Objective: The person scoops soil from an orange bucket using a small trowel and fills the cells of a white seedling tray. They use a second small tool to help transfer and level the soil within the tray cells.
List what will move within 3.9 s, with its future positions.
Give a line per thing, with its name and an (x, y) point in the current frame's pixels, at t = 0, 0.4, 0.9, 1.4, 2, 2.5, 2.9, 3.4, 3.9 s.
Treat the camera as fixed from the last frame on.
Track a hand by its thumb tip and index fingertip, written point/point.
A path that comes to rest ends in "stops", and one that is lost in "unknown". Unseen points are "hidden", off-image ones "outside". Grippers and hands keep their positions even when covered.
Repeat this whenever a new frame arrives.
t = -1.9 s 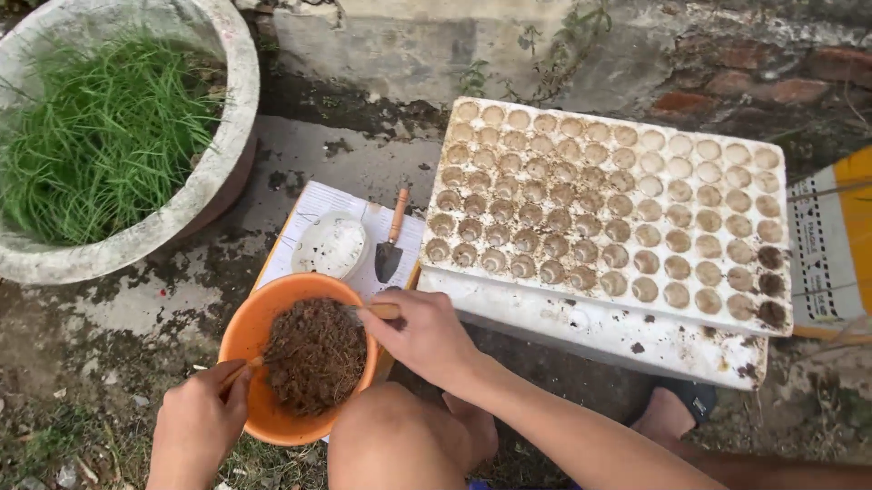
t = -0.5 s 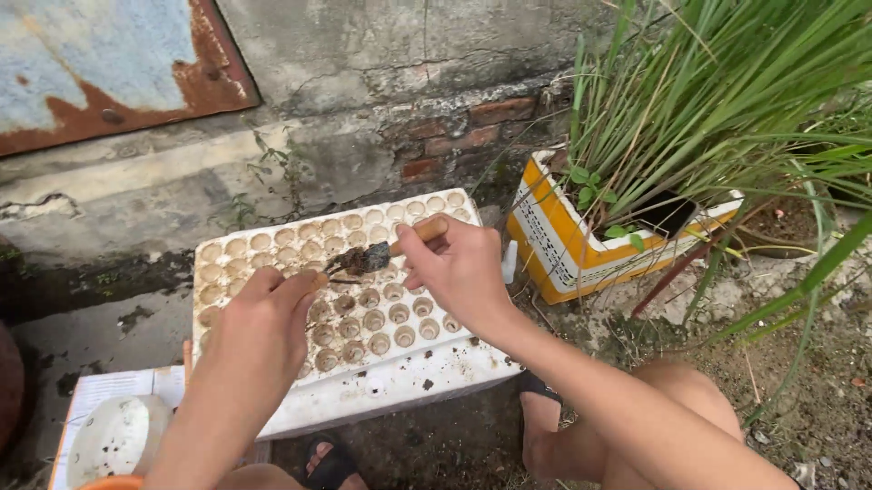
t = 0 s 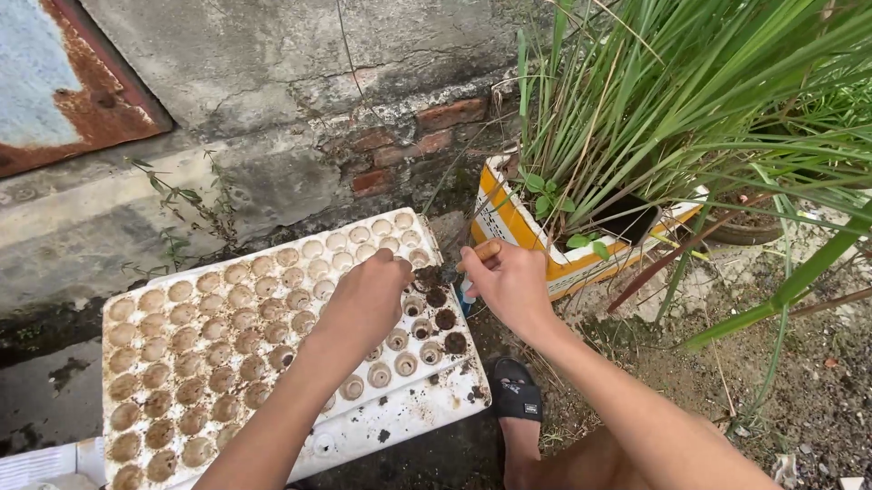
small wooden-handled trowel: (467, 261) (470, 252) (466, 255) (453, 257) (428, 265) outside outside outside outside
small three-pronged hand rake: (407, 278) (407, 276) (395, 272) (350, 293) (236, 359) outside outside outside outside
left hand: (393, 289)/(402, 295) (386, 290)/(394, 291) (378, 291)/(384, 292) (344, 301)/(351, 313) (212, 379)/(235, 363) outside outside outside outside
right hand: (464, 259)/(466, 278) (465, 249)/(466, 269) (465, 248)/(463, 269) (455, 254)/(451, 259) (434, 258)/(432, 273) outside outside outside outside

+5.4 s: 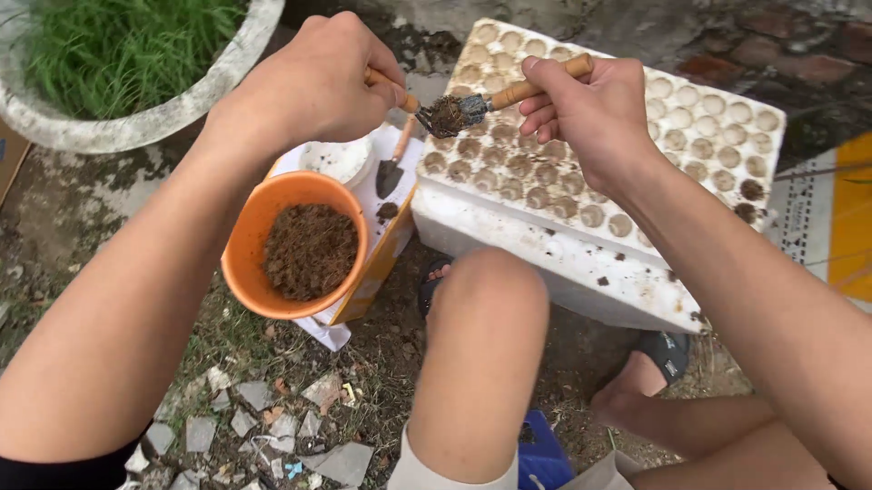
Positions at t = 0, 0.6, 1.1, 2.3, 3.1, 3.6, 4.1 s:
small wooden-handled trowel: (507, 95) outside outside (854, 141) (863, 155) (747, 145) (313, 178)
small three-pronged hand rake: (405, 101) (821, 128) (775, 136) (747, 133) (709, 129) (427, 142) (246, 227)
left hand: (368, 83)/(405, 112) (824, 117)/(818, 118) (782, 135)/(795, 91) (741, 140)/(737, 137) (701, 135)/(699, 134) (423, 148)/(422, 139) (255, 231)/(248, 227)
right hand: (526, 65)/(522, 98) outside outside/(860, 170) (849, 135)/(845, 149) (861, 160)/(857, 156) (780, 122)/(761, 146) (310, 183)/(319, 206)

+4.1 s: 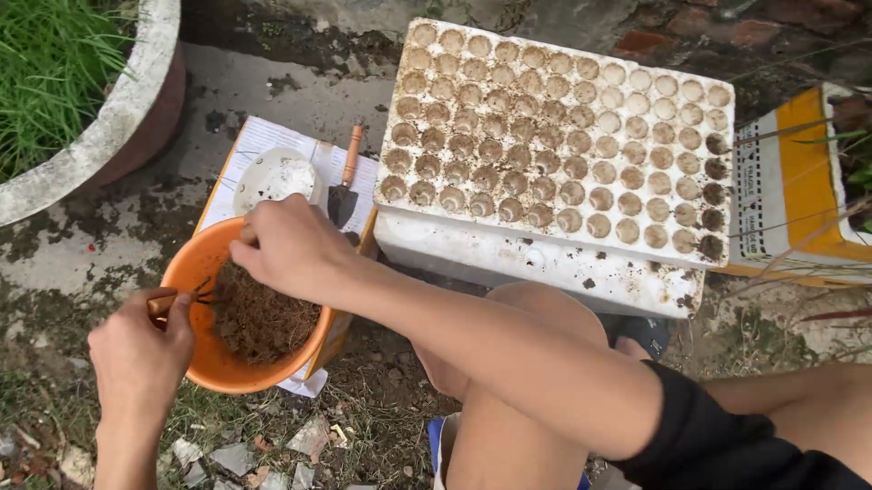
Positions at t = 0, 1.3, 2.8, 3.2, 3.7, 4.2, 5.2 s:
small wooden-handled trowel: (249, 238) (255, 255) (295, 283) (305, 261) (294, 289) (286, 289) (280, 281)
small three-pronged hand rake: (177, 301) (188, 319) (212, 334) (202, 336) (218, 334) (205, 333) (206, 325)
left hand: (190, 304)/(180, 299) (195, 313)/(192, 305) (219, 338)/(217, 330) (214, 335)/(209, 326) (225, 333)/(222, 331) (211, 336)/(210, 326) (216, 321)/(215, 311)
right hand: (246, 245)/(262, 269) (248, 248)/(250, 263) (295, 281)/(317, 298) (307, 255)/(303, 267) (300, 281)/(301, 291) (301, 283)/(315, 306) (290, 272)/(307, 297)

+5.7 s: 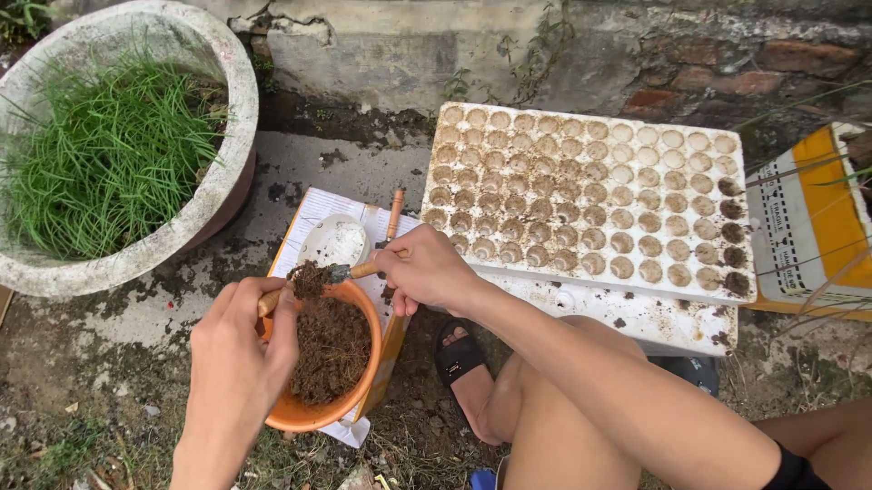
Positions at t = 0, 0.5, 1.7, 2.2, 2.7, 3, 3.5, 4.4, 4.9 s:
small wooden-handled trowel: (357, 271) (754, 159) (837, 155) (829, 154) (827, 157) (842, 150) (826, 157) (832, 165) (823, 157)
small three-pronged hand rake: (277, 298) (654, 120) (734, 145) (738, 147) stops
left hand: (288, 299)/(290, 292) (665, 131)/(663, 137) (736, 154)/(741, 147) (739, 157)/(745, 149) (748, 156)/(752, 148) stops
right hand: (380, 259)/(375, 279) (788, 145)/(765, 185) (852, 157)/(831, 165) (833, 156)/(812, 168) (827, 161)/(806, 168) (845, 154)/(823, 160) (823, 173)/(818, 162) (832, 169)/(812, 182) (839, 162)/(820, 163)

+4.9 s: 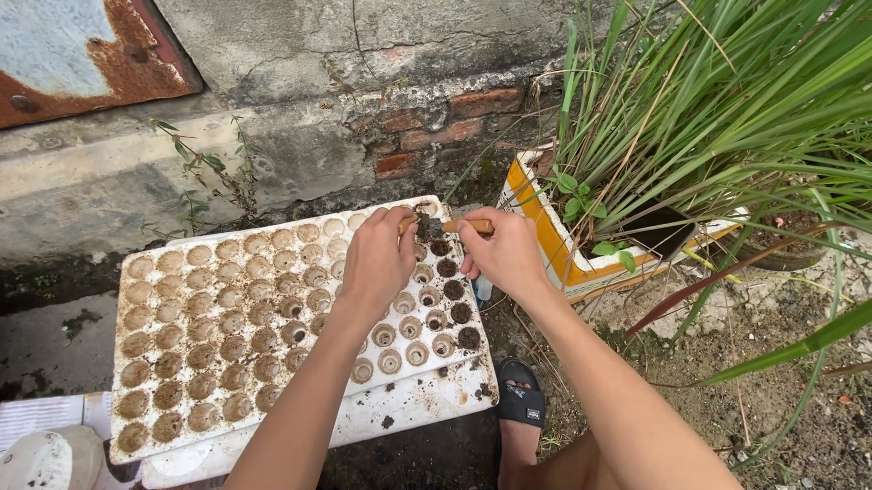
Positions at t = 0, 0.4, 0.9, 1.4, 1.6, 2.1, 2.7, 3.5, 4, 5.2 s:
small wooden-handled trowel: (454, 226) (469, 223) (486, 213) (475, 210) (466, 217) (468, 222) (451, 227) (483, 208) (470, 232) (458, 230)
small three-pronged hand rake: (409, 223) (408, 224) (406, 217) (413, 227) (410, 230) (392, 227) (365, 247) (399, 237) (402, 235) (418, 228)
left hand: (415, 231)/(416, 222) (414, 232)/(415, 223) (412, 226)/(415, 215) (421, 237)/(422, 229) (420, 236)/(418, 230) (396, 235)/(395, 229) (371, 258)/(373, 251) (404, 249)/(405, 242) (411, 242)/(410, 237) (423, 240)/(416, 240)
right hand: (463, 230)/(458, 230) (478, 227)/(475, 236) (497, 213)/(490, 219) (491, 206)/(483, 216) (476, 212)/(471, 229) (480, 215)/(475, 234) (469, 227)/(463, 226) (499, 221)/(498, 208) (492, 250)/(482, 230) (480, 244)/(469, 229)

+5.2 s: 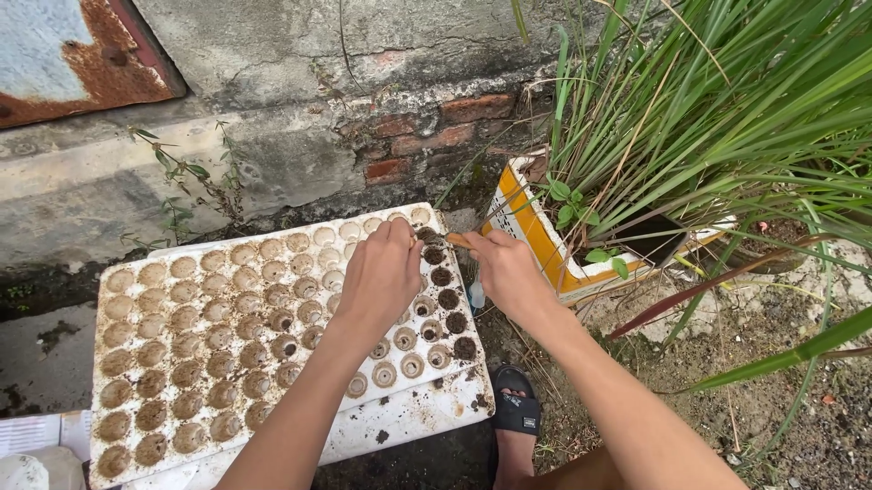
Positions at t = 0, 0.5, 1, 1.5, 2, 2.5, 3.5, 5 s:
small wooden-handled trowel: (454, 238) (476, 232) (455, 233) (458, 229) (454, 219) (464, 240) (480, 222) (453, 226)
small three-pronged hand rake: (413, 237) (416, 232) (413, 232) (393, 231) (347, 241) (337, 252) (407, 229) (399, 225)
left hand: (418, 249)/(411, 249) (418, 241)/(412, 240) (413, 244)/(408, 242) (399, 240)/(394, 236) (354, 246)/(352, 242) (341, 257)/(340, 253) (412, 235)/(408, 230) (402, 234)/(399, 227)
right hand: (476, 253)/(464, 237) (489, 244)/(484, 230) (469, 243)/(462, 231) (471, 240)/(468, 234) (469, 230)/(463, 223) (491, 246)/(484, 240) (493, 231)/(490, 223) (467, 236)/(458, 224)

